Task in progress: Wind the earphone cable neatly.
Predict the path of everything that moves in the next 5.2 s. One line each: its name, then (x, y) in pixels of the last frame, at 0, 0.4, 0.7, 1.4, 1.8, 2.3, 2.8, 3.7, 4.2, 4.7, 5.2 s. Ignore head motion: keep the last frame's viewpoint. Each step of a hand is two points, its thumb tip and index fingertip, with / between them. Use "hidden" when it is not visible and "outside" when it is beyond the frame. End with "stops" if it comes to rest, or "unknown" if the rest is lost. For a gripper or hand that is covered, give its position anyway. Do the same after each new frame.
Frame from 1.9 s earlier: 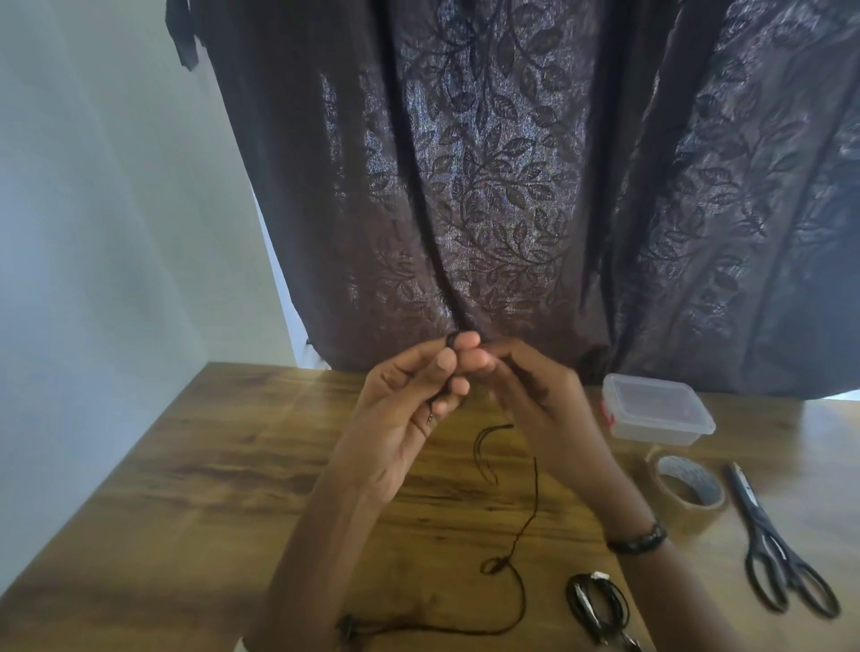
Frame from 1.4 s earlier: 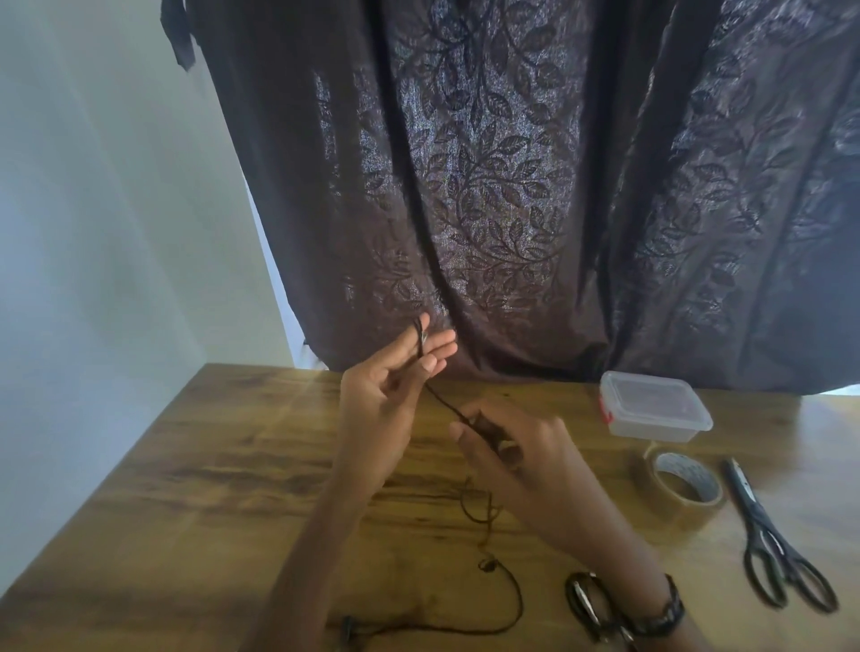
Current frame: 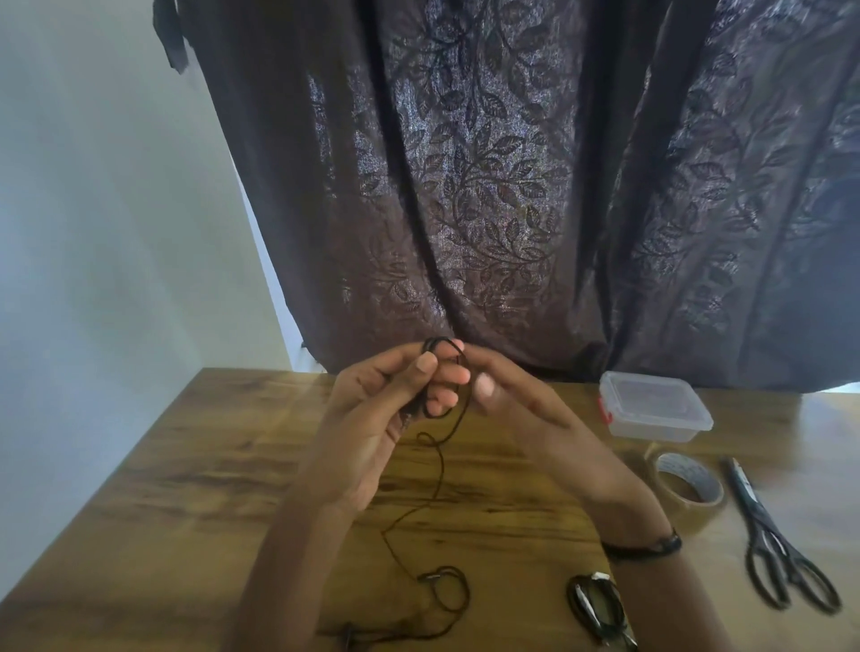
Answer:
black wired earphones: (439, 383) (423, 382) (433, 387) (412, 372) (457, 411) (447, 404) (464, 416) (453, 404) (420, 367) (427, 377) (458, 401)
left hand: (430, 361)/(464, 351) (426, 367)/(447, 359) (428, 375)/(438, 376) (422, 367)/(420, 320) (451, 420)/(486, 397) (438, 397)/(474, 382) (468, 429)/(500, 392) (459, 395)/(505, 389) (419, 349)/(453, 319) (427, 359)/(457, 331) (457, 393)/(488, 373)
right hand: (470, 380)/(438, 352) (437, 416)/(444, 364) (441, 394)/(429, 404) (427, 433)/(422, 461) (483, 359)/(483, 380) (473, 398)/(445, 389) (473, 410)/(454, 403) (467, 405)/(445, 412) (458, 429)/(441, 452) (467, 441)/(452, 465) (498, 406)/(478, 413)

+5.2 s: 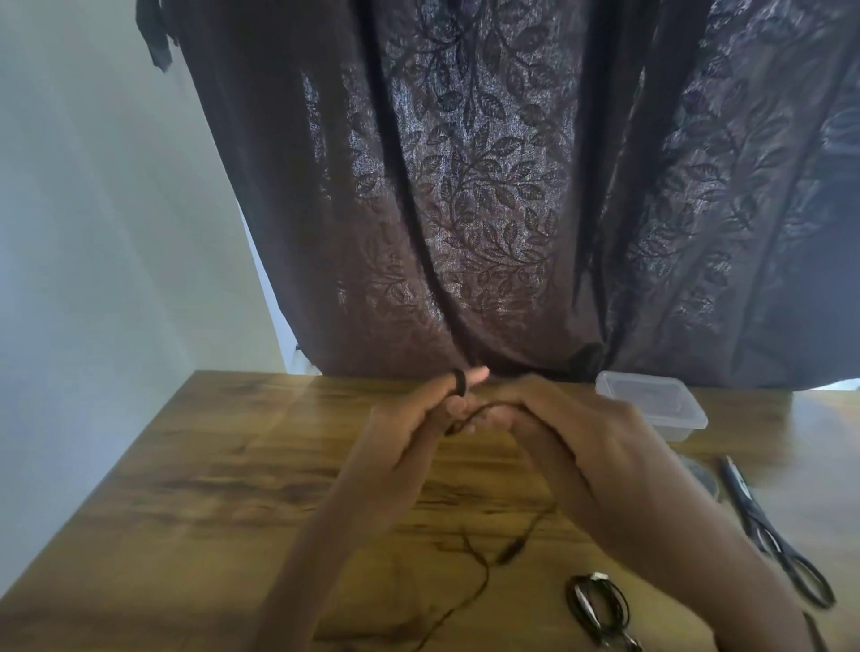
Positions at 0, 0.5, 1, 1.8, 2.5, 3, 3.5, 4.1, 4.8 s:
black wired earphones: (460, 403) (455, 404) (447, 373) (458, 373) (492, 395) (498, 409) (459, 376) (485, 428) (485, 438)
left hand: (458, 396)/(488, 374) (454, 384)/(498, 387) (456, 380)/(477, 337) (467, 368)/(504, 340) (495, 406)/(517, 422) (483, 382)/(520, 410) (475, 391)/(490, 342) (498, 433)/(511, 452) (469, 394)/(476, 435)
right hand: (502, 409)/(480, 416) (489, 379)/(477, 407) (471, 450)/(467, 472) (485, 400)/(472, 428) (495, 413)/(483, 429) (516, 373)/(500, 389) (466, 457)/(459, 474) (523, 402)/(514, 421) (496, 421)/(475, 433)

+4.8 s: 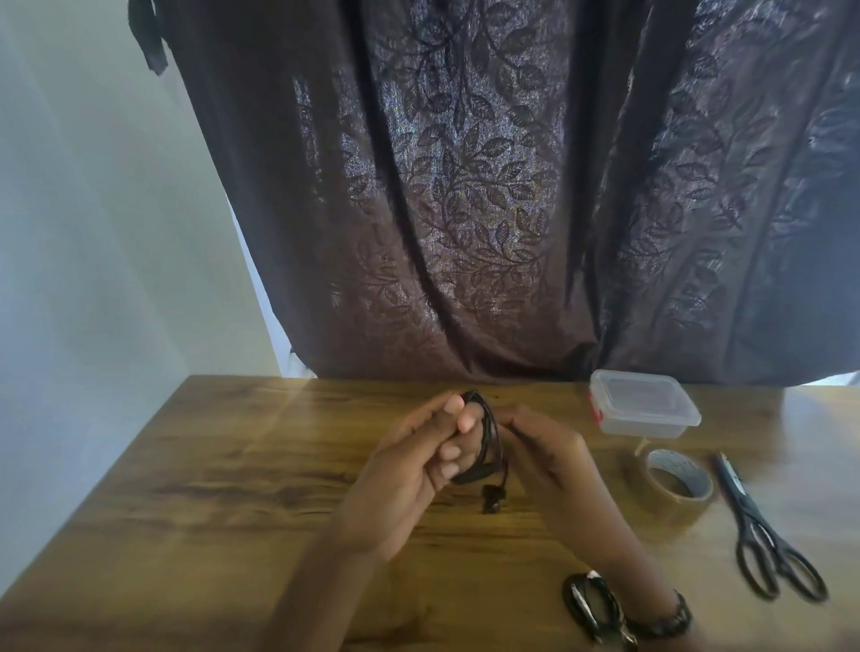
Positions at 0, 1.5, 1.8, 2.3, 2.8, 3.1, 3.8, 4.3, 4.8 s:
black wired earphones: (478, 438) (452, 412) (451, 416) (456, 412) (439, 409) (453, 411) (469, 423) (471, 423) (465, 416)
left hand: (461, 394)/(469, 436) (429, 383)/(422, 417) (433, 383)/(429, 413) (454, 378)/(454, 426) (418, 385)/(434, 425) (415, 356)/(464, 402) (464, 395)/(467, 429) (484, 390)/(475, 408) (479, 389)/(472, 413)
right hand: (489, 421)/(468, 434) (502, 485)/(506, 479) (513, 482)/(515, 480) (465, 418)/(450, 392) (454, 400)/(432, 392) (458, 381)/(451, 397) (509, 439)/(477, 427) (480, 410)/(475, 388) (468, 419)/(481, 392)

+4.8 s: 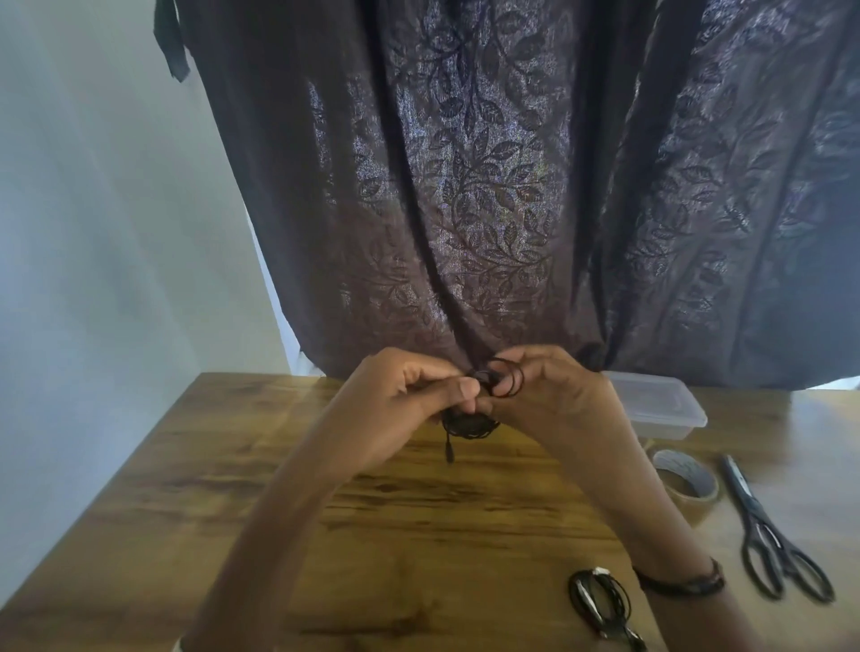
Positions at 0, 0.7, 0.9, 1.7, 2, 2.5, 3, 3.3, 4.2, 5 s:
black wired earphones: (474, 407) (479, 407) (474, 400) (486, 411) (482, 433) (488, 425) (487, 416) (499, 416) (493, 507) (492, 573)
left hand: (488, 381)/(481, 404) (486, 386)/(486, 411) (472, 372)/(477, 402) (487, 383)/(496, 411) (492, 409)/(493, 436) (501, 393)/(491, 430) (489, 389)/(501, 420) (505, 400)/(517, 421) (492, 488)/(497, 507) (484, 566)/(475, 561)
right hand: (477, 410)/(490, 384) (483, 410)/(474, 401) (514, 422)/(499, 424) (520, 401)/(477, 411) (521, 383)/(525, 422) (511, 406)/(490, 387) (502, 419)/(511, 399) (489, 399)/(483, 388) (509, 506)/(496, 498) (506, 573)/(507, 571)

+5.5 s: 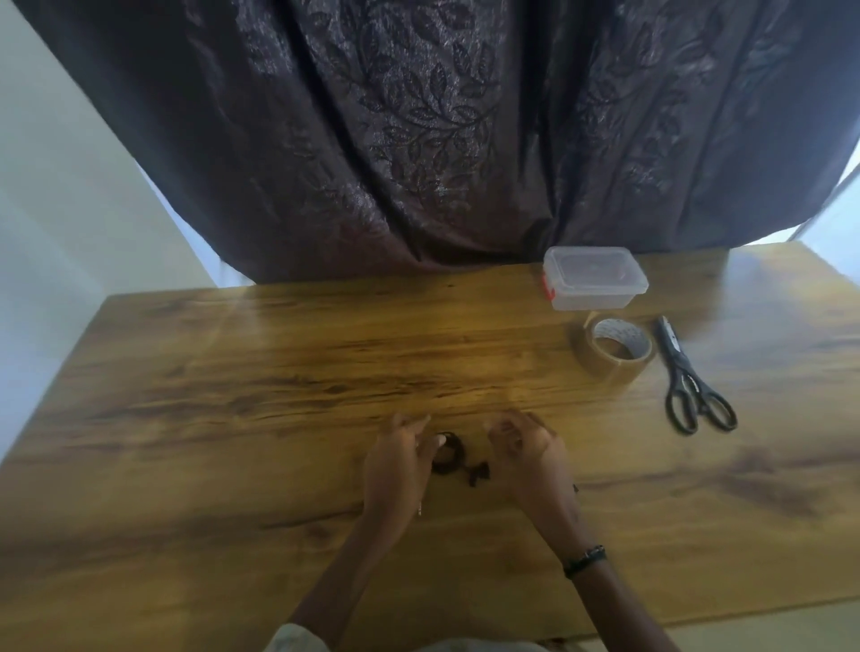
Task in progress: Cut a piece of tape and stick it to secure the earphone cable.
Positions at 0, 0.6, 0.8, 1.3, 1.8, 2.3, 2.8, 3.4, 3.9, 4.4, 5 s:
brown tape roll: (615, 347) (615, 347) (622, 345) (622, 342) (608, 351) (599, 373) stops
black scissors: (684, 376) (684, 376) (684, 376) (684, 376) (684, 376) (684, 376) (684, 376) (685, 372) (688, 345) (695, 350) (663, 342)
left hand: (441, 429)/(428, 409) (570, 361)/(569, 358) (586, 355)/(587, 353) (592, 350)/(591, 345) (576, 346)/(569, 337) (596, 351)/(578, 324) (604, 350)/(593, 306) (605, 336)/(604, 331) stops
right hand: (490, 424)/(492, 429) (607, 351)/(605, 345) (601, 352)/(602, 353) (604, 350)/(598, 353) (614, 380)/(608, 373) (605, 405)/(596, 395) (666, 373)/(666, 365) (687, 401)/(705, 408) (712, 395)/(734, 384) (746, 389)/(749, 356) (710, 377)/(708, 346)

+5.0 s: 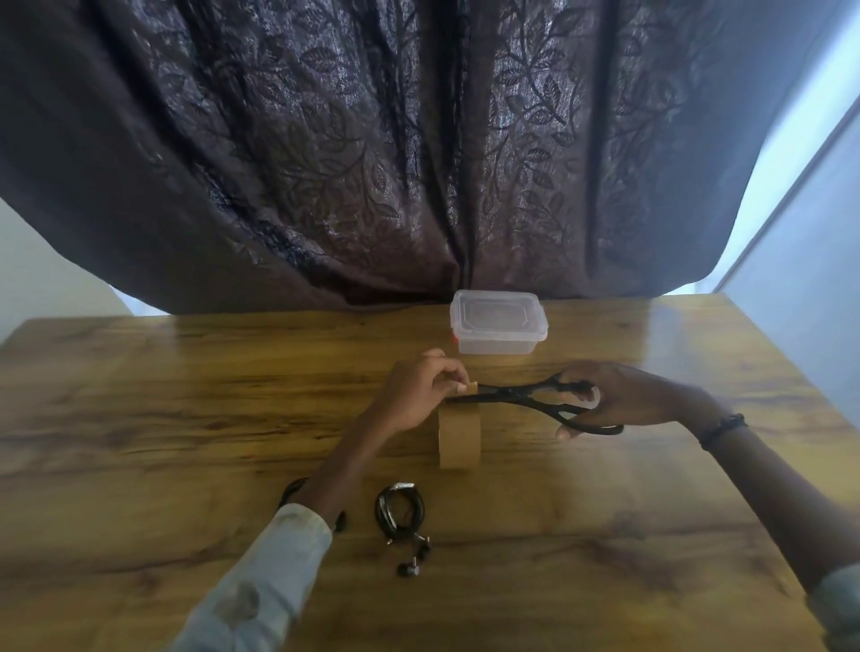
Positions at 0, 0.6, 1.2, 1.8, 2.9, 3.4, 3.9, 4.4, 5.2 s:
black scissors: (527, 395) (523, 397) (522, 397) (521, 395) (521, 397) (517, 396) (519, 394) (542, 399) (519, 427)
small piece of brown tape: hidden hidden hidden hidden hidden (459, 371) (433, 356) (440, 343) (451, 342)
left hand: (464, 383)/(467, 382) (466, 383)/(467, 384) (466, 383)/(467, 384) (468, 382)/(468, 385) (466, 386)/(465, 389) (464, 373)/(465, 373) (439, 349)/(445, 353) (446, 340)/(452, 341) (456, 347)/(456, 347)
right hand: (558, 435)/(564, 401) (550, 436)/(557, 401) (549, 433)/(558, 399) (548, 430)/(563, 403) (543, 423)/(550, 407) (543, 418)/(546, 410) (539, 431)/(559, 414) (546, 430)/(568, 432) (501, 375)/(502, 371)

